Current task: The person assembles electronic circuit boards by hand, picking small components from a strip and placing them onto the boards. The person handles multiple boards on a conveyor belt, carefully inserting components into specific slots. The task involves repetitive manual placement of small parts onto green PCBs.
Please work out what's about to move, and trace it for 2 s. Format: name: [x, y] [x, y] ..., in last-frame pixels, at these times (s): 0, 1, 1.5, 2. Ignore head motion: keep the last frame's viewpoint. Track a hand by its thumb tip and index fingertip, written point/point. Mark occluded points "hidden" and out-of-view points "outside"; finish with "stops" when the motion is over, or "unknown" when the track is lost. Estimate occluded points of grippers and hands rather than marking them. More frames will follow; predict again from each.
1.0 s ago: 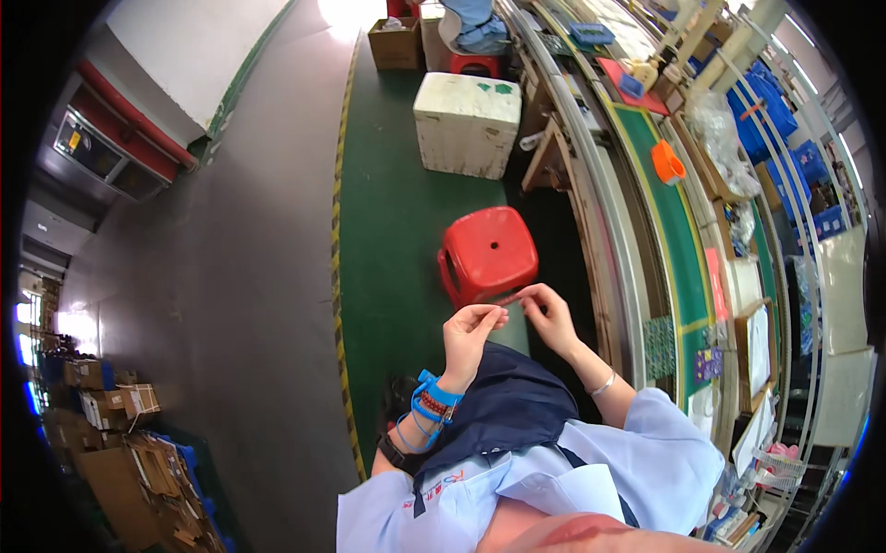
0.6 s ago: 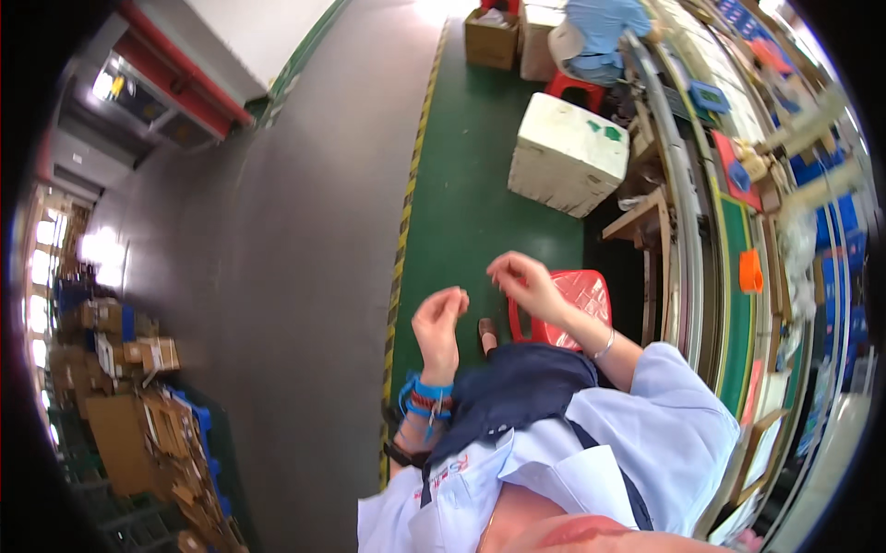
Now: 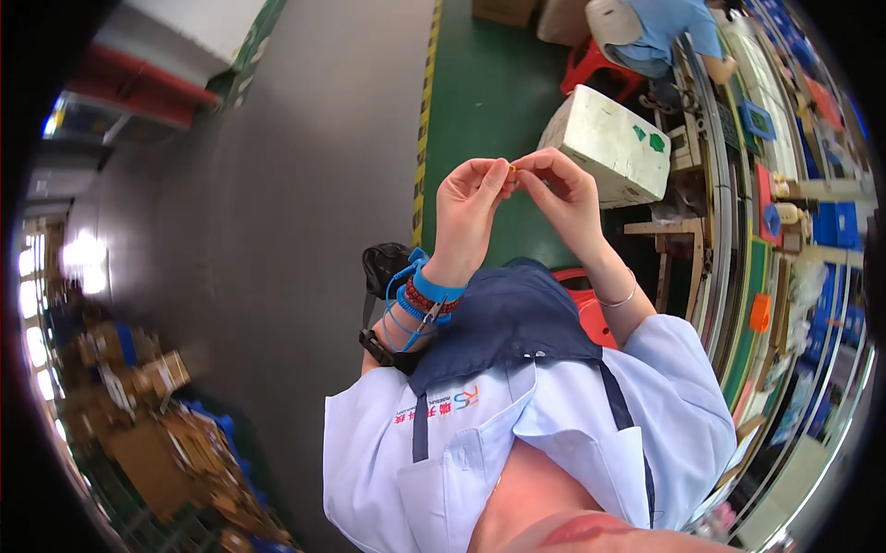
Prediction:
tiny yellow component: [512, 167] [623, 50] [633, 47] [637, 82]
left hand: [496, 165]/[507, 164] [618, 47]/[620, 53] [630, 47]/[626, 49] [633, 82]/[628, 83]
right hand: [521, 175]/[516, 165] [626, 55]/[628, 54] [636, 47]/[637, 50] [641, 80]/[640, 84]

